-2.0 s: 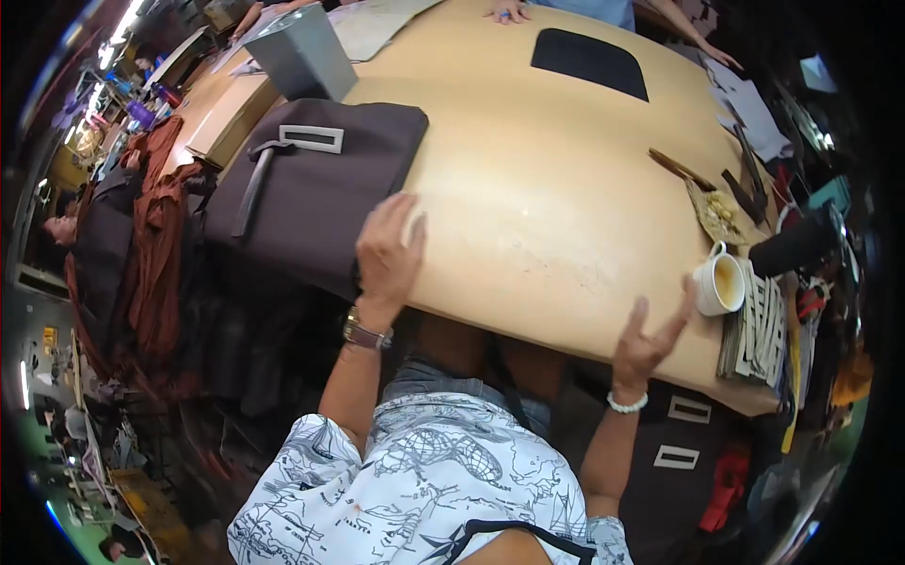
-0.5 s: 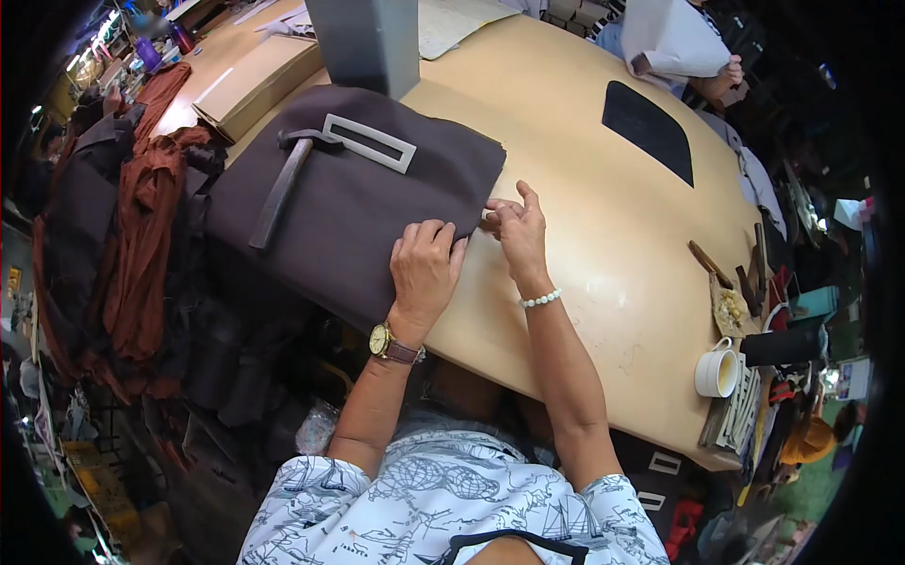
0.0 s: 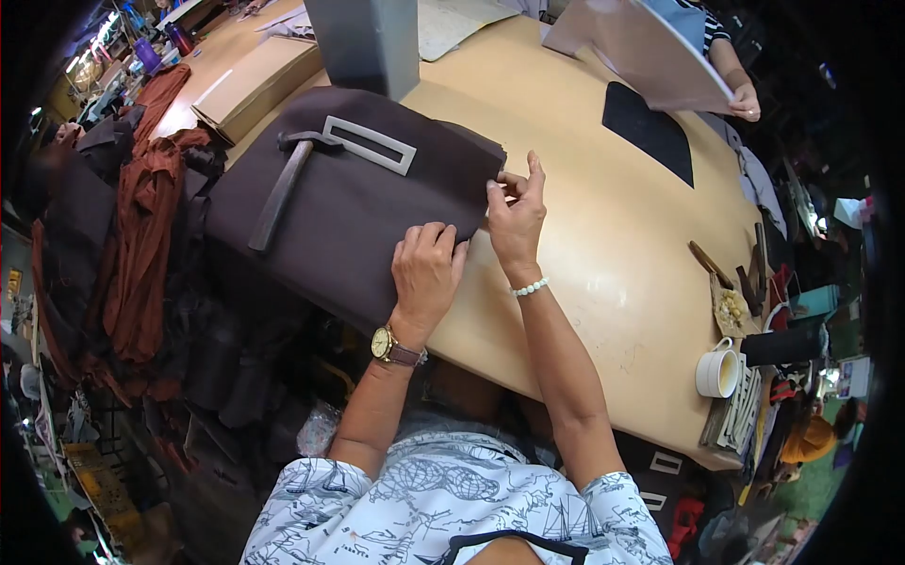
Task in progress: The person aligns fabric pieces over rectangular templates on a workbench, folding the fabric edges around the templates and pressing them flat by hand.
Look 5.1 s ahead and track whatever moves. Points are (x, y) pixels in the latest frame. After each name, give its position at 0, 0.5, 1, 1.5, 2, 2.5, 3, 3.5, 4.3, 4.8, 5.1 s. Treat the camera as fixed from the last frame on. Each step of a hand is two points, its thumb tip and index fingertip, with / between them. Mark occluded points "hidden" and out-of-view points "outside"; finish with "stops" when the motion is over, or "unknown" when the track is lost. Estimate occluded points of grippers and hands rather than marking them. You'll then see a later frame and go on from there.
dark brown fabric piece with white rectangular frame: (361, 198) (365, 213) (504, 290) (603, 371) (605, 374) (606, 377) (600, 371) (601, 366) (599, 364) (602, 369) (610, 380)
left hand: (463, 246)/(452, 229) (290, 189)/(276, 163) (298, 187)/(288, 163) (547, 352)/(555, 302) unknown
right hand: (492, 182)/(533, 155) (473, 166)/(523, 143) (602, 298)/(637, 270) (681, 370)/(717, 349) (711, 375)/(731, 375) (732, 400)/(738, 387) (645, 401)/(647, 367) (631, 395)/(647, 368) (595, 372)/(614, 336) (557, 358)/(565, 319) (648, 400)/(681, 378)

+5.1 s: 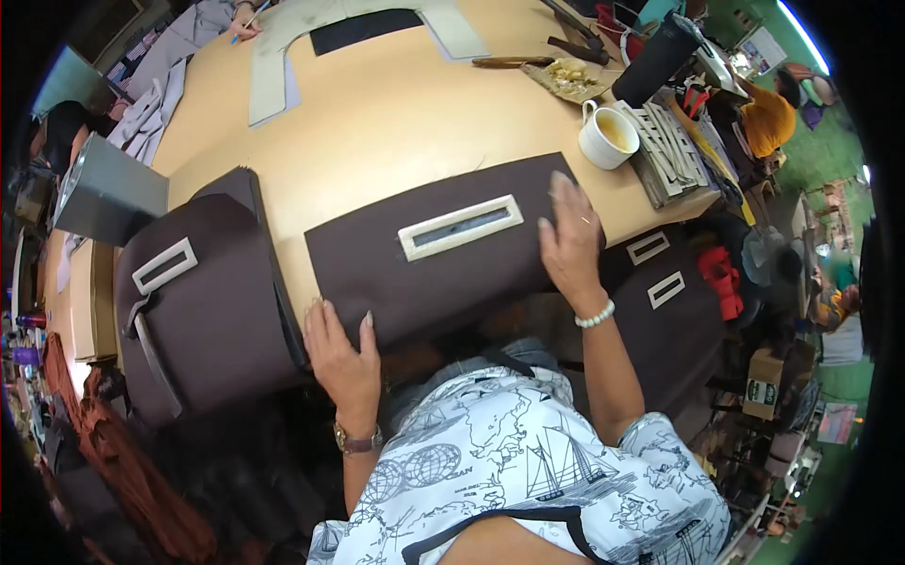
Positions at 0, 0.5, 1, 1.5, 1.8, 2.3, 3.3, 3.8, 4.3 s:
dark brown fabric piece with white rectangular frame: (452, 257) (434, 236) (356, 22) (383, 131) (432, 214) (418, 208) (391, 178) (387, 167) (386, 165)
left hand: (362, 321)/(330, 303) (267, 199)/(261, 188) outside (253, 262)/(254, 228) (336, 369)/(334, 331) (286, 239)/(282, 203) (265, 175)/(266, 148) (266, 154)/(272, 148) (261, 143)/(266, 142)
right hand: (545, 225)/(555, 178) (535, 117)/(546, 86) outside (564, 118)/(563, 72) (607, 231)/(604, 179) (534, 114)/(543, 79) (434, 102)/(402, 67) (429, 75)/(416, 44) (424, 70)/(413, 38)

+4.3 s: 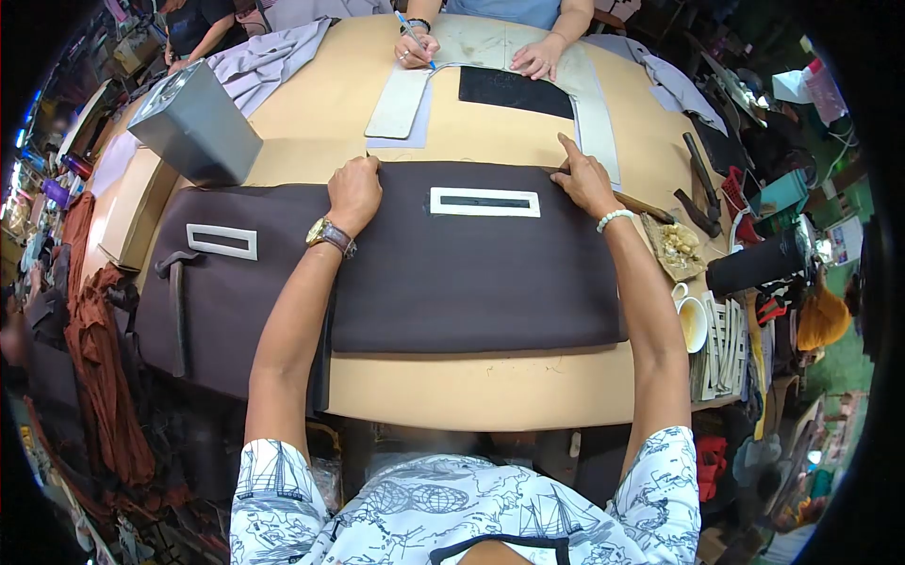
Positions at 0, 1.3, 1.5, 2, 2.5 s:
dark brown fabric piece with white rectangular frame: (478, 258) (503, 285) (503, 285) (517, 377) (498, 382)
left hand: (370, 172)/(375, 170) (379, 373)/(378, 345) (368, 359)/(379, 339) (375, 461)/(384, 455) (367, 421)/(371, 401)
right hand: (556, 178)/(561, 137) (616, 356)/(649, 336) (610, 329)/(650, 314) (627, 417)/(663, 387) (615, 312)/(652, 291)

